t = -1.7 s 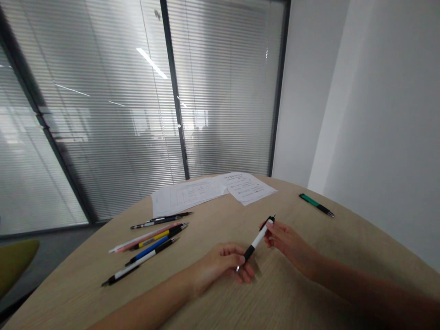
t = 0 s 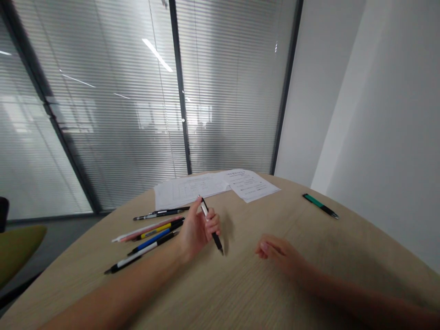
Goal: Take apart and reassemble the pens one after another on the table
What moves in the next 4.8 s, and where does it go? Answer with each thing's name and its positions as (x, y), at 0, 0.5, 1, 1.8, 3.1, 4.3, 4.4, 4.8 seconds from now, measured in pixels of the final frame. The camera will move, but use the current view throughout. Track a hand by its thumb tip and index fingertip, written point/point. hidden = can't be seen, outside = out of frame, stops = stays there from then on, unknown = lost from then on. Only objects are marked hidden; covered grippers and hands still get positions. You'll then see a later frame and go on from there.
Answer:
white pen with black grip: (212, 225) (209, 230) (206, 225) (206, 225) (223, 234) (234, 228) (233, 226) (241, 218)
left hand: (207, 198)/(207, 219) (202, 196)/(200, 223) (197, 190)/(195, 218) (196, 191)/(195, 219) (218, 204)/(218, 224) (240, 231)/(242, 237) (242, 233)/(244, 236) (227, 218)/(228, 215)
right hand: (260, 243)/(261, 258) (260, 246)/(262, 261) (259, 252)/(263, 264) (262, 251)/(253, 232) (263, 242)/(256, 234) (257, 245)/(251, 251) (256, 253)/(253, 261) (267, 226)/(268, 237)

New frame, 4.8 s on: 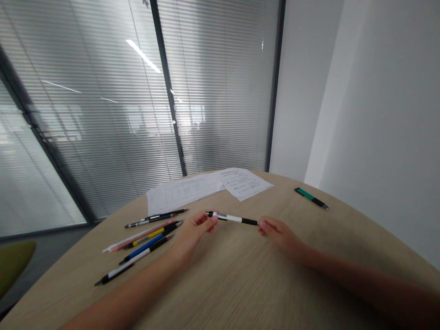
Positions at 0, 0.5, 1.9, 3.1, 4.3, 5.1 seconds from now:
white pen with black grip: (234, 218) (238, 227) (238, 225) stops
left hand: (220, 219)/(221, 216) (222, 238)/(222, 237) (221, 229)/(217, 242) (220, 227)/(217, 240) (220, 229)/(216, 238) (220, 228)/(216, 236)
right hand: (260, 223)/(262, 235) (263, 216)/(264, 227) stops

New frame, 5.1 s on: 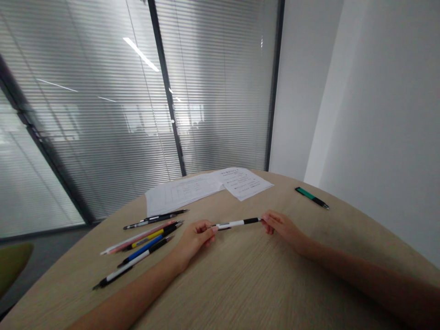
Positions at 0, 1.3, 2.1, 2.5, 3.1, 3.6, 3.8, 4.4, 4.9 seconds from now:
white pen with black grip: (236, 223) (234, 222) (230, 219) (229, 217) (225, 213) (227, 214) (226, 213) (230, 218) (222, 214)
small metal pen tip cone: hidden (261, 217) (265, 214) hidden hidden hidden (267, 229) stops
thin black pen refill: hidden hidden (259, 215) (260, 213) (254, 205) (256, 209) (255, 208) (259, 217) (257, 209)
left hand: (220, 229)/(216, 237) (219, 225)/(215, 236) (214, 221)/(211, 231) (213, 220)/(210, 231) (209, 217)/(208, 228) (210, 218)/(207, 230) (210, 217)/(208, 229) (213, 219)/(210, 231) (206, 216)/(205, 225)

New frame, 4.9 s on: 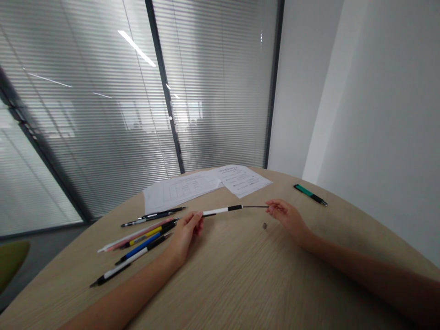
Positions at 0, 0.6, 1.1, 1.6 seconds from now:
white pen with black grip: (220, 211) (221, 218) (225, 223) (226, 224)
left hand: (205, 213)/(203, 223) (209, 218)/(207, 227) (214, 230)/(213, 233) (217, 231)/(218, 227)

